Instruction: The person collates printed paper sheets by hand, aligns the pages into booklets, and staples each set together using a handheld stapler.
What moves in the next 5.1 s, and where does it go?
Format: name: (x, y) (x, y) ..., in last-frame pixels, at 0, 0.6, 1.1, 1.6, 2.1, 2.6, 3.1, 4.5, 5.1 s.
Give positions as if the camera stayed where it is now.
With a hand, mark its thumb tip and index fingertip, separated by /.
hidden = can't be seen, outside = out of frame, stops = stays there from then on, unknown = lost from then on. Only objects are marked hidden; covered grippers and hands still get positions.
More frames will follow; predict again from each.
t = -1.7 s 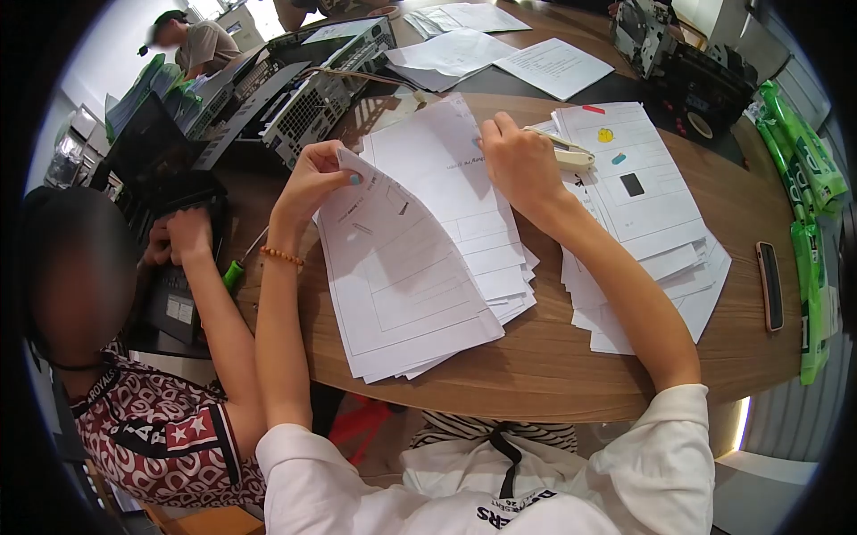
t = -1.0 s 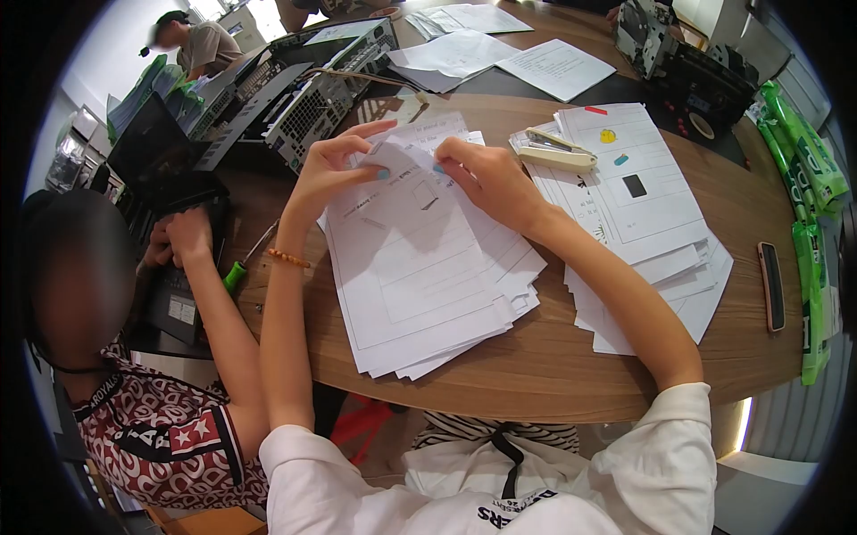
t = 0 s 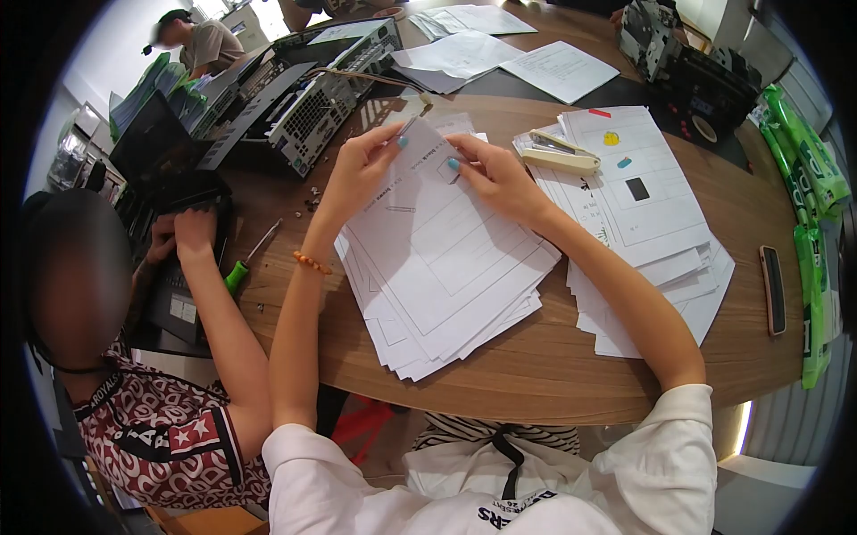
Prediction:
cream handheld stapler: (562, 156) (562, 156) (562, 156) (523, 119) (487, 158) (472, 165) (594, 90) (710, 166) (748, 195)
paper set with gray line drawings on the top sheet: (442, 238) (444, 232) (446, 234) (453, 239) (457, 255) (459, 264) (445, 276) (434, 332) (405, 325)
paper booklet with small colored shapes on the cover: (637, 185) (637, 185) (637, 185) (637, 185) (637, 185) (637, 185) (637, 185) (646, 163) (664, 176)
left hand: (397, 147)/(407, 126) (401, 146)/(400, 155) (399, 154)/(406, 154) (408, 161)/(400, 157) (436, 171)/(433, 159) (461, 189)/(451, 163) (421, 179)/(421, 176) (435, 233)/(458, 211) (396, 230)/(399, 226)
right hand: (456, 165)/(439, 141) (460, 161)/(449, 148) (472, 138)/(471, 127) (528, 144)/(535, 120) (500, 178)/(498, 144) (491, 180)/(492, 151) (594, 76)/(584, 94) (689, 161)/(700, 161) (739, 168)/(714, 174)

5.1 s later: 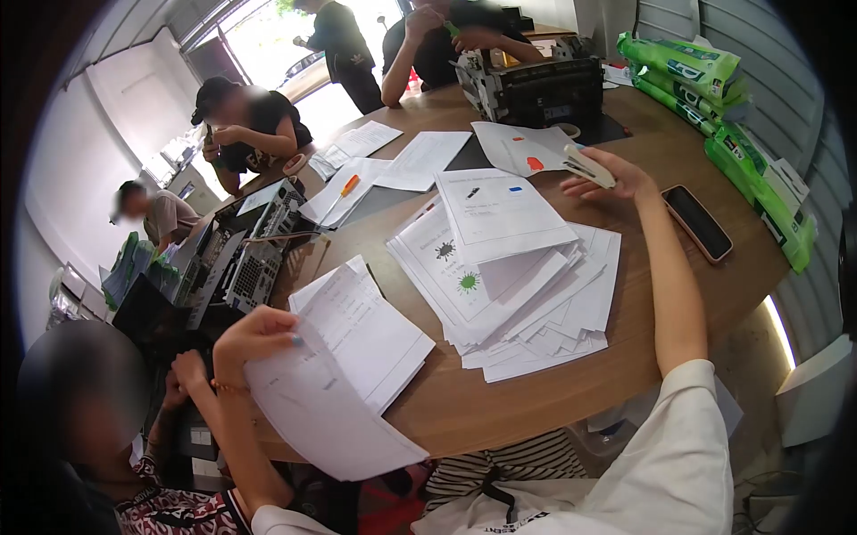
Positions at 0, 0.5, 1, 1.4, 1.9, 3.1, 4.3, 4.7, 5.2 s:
cream handheld stapler: (589, 167) (561, 197) (550, 240) (536, 282) (554, 235) (558, 269) (468, 238) (484, 238) (484, 238)
paper set with gray line drawings on the top sheet: (325, 401) (333, 388) (329, 396) (336, 357) (428, 270) (452, 264) (468, 250) stops
paper set with a text table on the top sheet: hidden hidden hidden hidden (358, 345) (358, 345) (357, 335) (327, 351) (349, 360)
paper booklet with small colored shapes on the cover: (506, 207) (495, 213) (459, 239) (435, 257) hidden hidden hidden hidden hidden
left hand: (297, 342)/(303, 339) (278, 301)/(281, 317) (277, 299)/(280, 312) (264, 248)/(276, 250) (465, 199)/(471, 195) (424, 264)/(385, 237) (347, 294)/(337, 274) (314, 297)/(312, 292) (349, 308)/(352, 296)
right hand: (579, 149)/(568, 169) (552, 188)/(543, 200) (548, 248)/(550, 224) (530, 297)/(539, 276) (559, 246)/(563, 237) (554, 280)/(564, 260) (474, 242)/(467, 200) (346, 271)/(350, 266) (375, 267)/(387, 256)

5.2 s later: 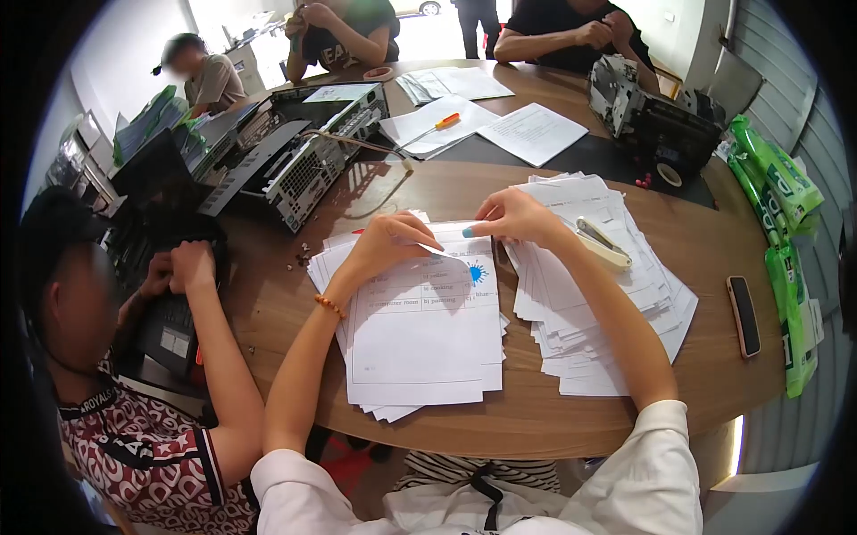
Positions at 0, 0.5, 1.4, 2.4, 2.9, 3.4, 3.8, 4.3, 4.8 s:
paper set with a text table on the top sheet: (418, 321) (441, 302) (401, 319) (384, 315) (386, 314) (389, 313) (410, 302) (434, 230) (429, 214)
left hand: (428, 258)/(438, 246) (439, 243)/(447, 231) (421, 232)/(417, 225) (354, 218)/(365, 215) (372, 228)/(381, 220) (375, 219)/(386, 199) (390, 211)/(397, 199) (362, 163)/(345, 159) (377, 176)/(372, 163)
right hand: (474, 225)/(486, 217) (475, 202)/(482, 198) (454, 233)/(457, 237) (458, 229)/(466, 231) (431, 245)/(431, 248) (452, 227)/(455, 222) (439, 234)/(437, 232) (486, 176)/(477, 177) (478, 178)/(477, 172)

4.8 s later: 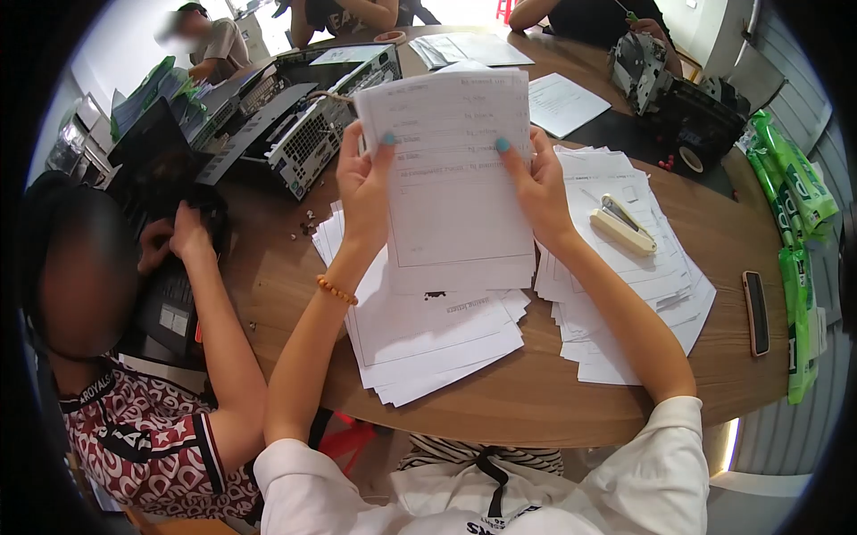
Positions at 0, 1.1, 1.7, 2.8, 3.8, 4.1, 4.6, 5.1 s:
cream handheld stapler: (623, 229) (623, 229) (616, 227) (509, 200) (521, 193) (508, 216) (607, 170) (654, 182)
paper set with a text table on the top sheet: (453, 181) (434, 239) (447, 251) (448, 282) (448, 286) (452, 288) (550, 230) (596, 230)
left hand: (392, 138)/(385, 123) (388, 152)/(384, 137) (405, 168)/(409, 160) (459, 194)/(465, 190) (473, 207)/(469, 191) (453, 182)/(452, 176) (407, 149)/(410, 146) (430, 216)/(414, 182)
right hand: (503, 144)/(501, 138) (450, 199)/(441, 185) (606, 237)/(627, 205) (509, 217)/(521, 189) (520, 214)/(526, 185) (518, 229)/(509, 227) (610, 156)/(594, 173) (644, 175)/(650, 184)

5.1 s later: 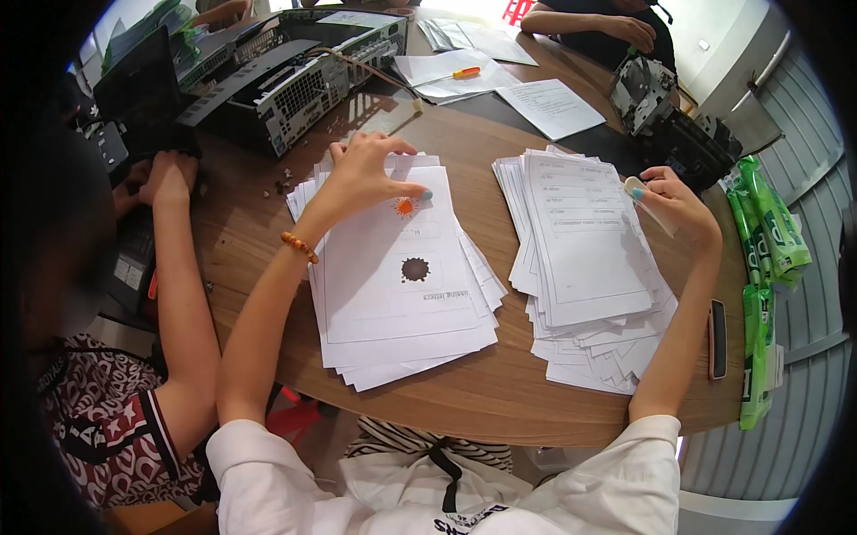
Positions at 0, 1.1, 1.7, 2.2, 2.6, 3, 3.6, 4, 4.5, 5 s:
cream handheld stapler: (648, 203) (607, 217) stops
paper set with orange and black splats on the top sheet: (404, 261) (395, 261) (395, 262) (397, 261) (396, 258) (374, 272) (392, 260) (399, 257) (409, 254) (412, 250)
left hand: (420, 196)/(407, 159) (419, 207)/(409, 157) (418, 205)/(412, 155) (394, 198)/(382, 184) (385, 184)/(383, 162) (369, 188)/(363, 176) (375, 176)/(387, 155) (375, 178)/(381, 163) (373, 169)/(358, 163) (373, 164)/(377, 151)
right hand: (639, 194)/(641, 204) (434, 182)/(456, 181) (434, 172)/(454, 175) (429, 161)/(442, 162) (436, 140)/(439, 145) (425, 177)/(437, 170) (447, 147)/(455, 148) (449, 147)/(457, 151) (430, 142)/(417, 141) (416, 164)/(402, 149)

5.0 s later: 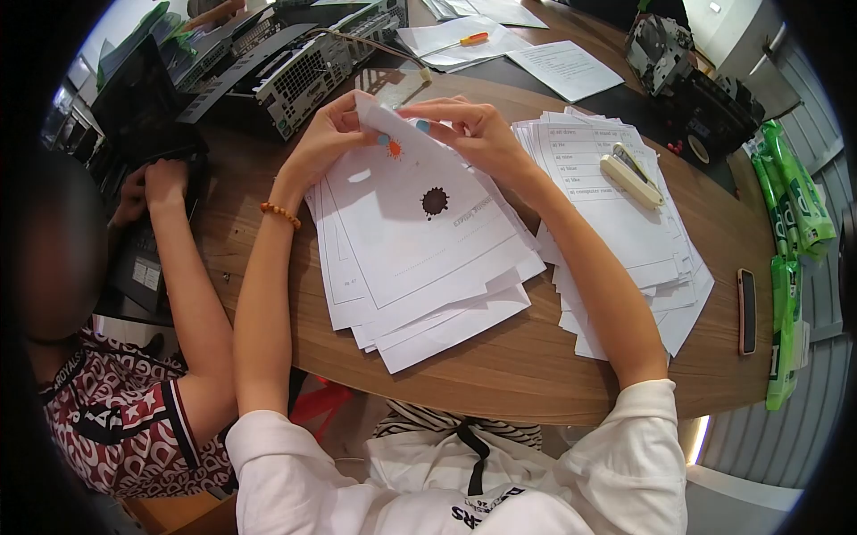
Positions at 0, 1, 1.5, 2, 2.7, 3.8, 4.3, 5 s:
paper set with orange and black splats on the top sheet: (423, 219) (415, 233) (384, 247) (383, 250) (429, 207) (423, 56) (404, 71) (410, 160)
left hand: (379, 136)/(382, 122) (358, 143)/(351, 139) (321, 151)/(314, 146) (338, 147)/(323, 147) (404, 125)/(416, 76) (353, 70)/(354, 54) (353, 57)/(345, 42) (342, 63)/(332, 50)
right hand: (422, 131)/(406, 116) (426, 110)/(413, 126) (417, 168)/(442, 135) (435, 155)/(450, 140) (435, 125)/(427, 123) (470, 67)/(469, 61) (446, 99)/(441, 93) (425, 138)/(424, 134)

